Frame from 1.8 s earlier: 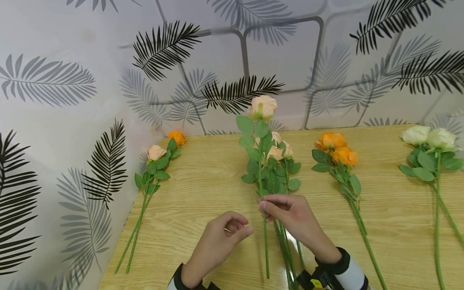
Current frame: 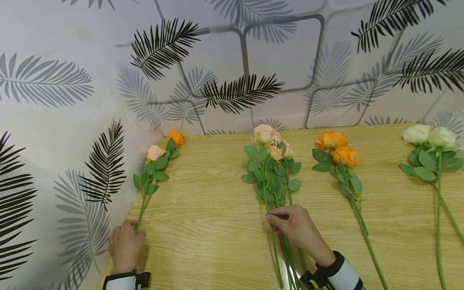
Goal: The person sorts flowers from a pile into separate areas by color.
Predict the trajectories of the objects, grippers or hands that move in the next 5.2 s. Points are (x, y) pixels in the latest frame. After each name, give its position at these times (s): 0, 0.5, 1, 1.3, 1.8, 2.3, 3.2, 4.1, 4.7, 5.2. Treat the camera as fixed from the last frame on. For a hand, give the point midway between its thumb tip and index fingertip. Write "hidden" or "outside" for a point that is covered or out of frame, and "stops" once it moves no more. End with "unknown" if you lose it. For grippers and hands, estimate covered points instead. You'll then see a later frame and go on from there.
peach rose with broad leaves: (265, 190) (263, 192) (261, 193) (257, 195) (255, 198) stops
peach rose with small leaves: (144, 197) (144, 196) (144, 196) (143, 196) (142, 193) (149, 187) (192, 176) (240, 183) (252, 191) (259, 196)
left hand: (148, 221) (147, 222) (144, 224) (143, 224) (144, 220) (156, 211) (203, 206) (245, 220) (256, 223) (206, 201)
right hand: (264, 212) (263, 213) (264, 217) (262, 221) (264, 223) (264, 223) (250, 213) (248, 208) (250, 206) (255, 206)

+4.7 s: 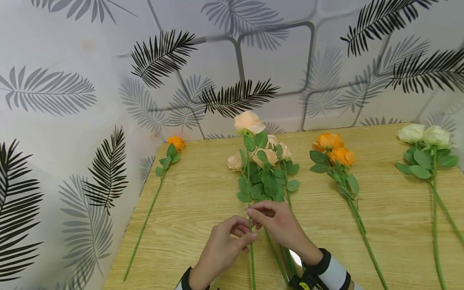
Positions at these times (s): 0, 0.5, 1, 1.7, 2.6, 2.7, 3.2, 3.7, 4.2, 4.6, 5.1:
peach rose with small leaves: (249, 192) (257, 196) (256, 198) stops
orange rose: (154, 200) (154, 200) (154, 200) (154, 200) (154, 199) (154, 199) (157, 198) (162, 196) (165, 190) (173, 178) (198, 168)
left hand: (254, 223) (205, 203) (166, 213) (154, 225) (148, 231) (148, 231) (152, 232) (163, 228) (170, 222) (183, 219) (209, 219)
right hand: (247, 206) (253, 206) (256, 209) (257, 212) (259, 217) (259, 218) (264, 222) (266, 223) (263, 221) (257, 216) (246, 208)

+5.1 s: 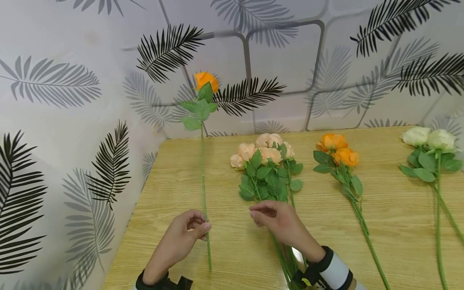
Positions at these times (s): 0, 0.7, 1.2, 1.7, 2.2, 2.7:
orange rose: (203, 165) (254, 173) (259, 174) (274, 177) (314, 182) (339, 195)
left hand: (213, 217) (250, 231) (260, 234) (260, 225) (246, 218) (241, 217)
right hand: (250, 207) (251, 193) (255, 193) (271, 196) (307, 197) (329, 199)

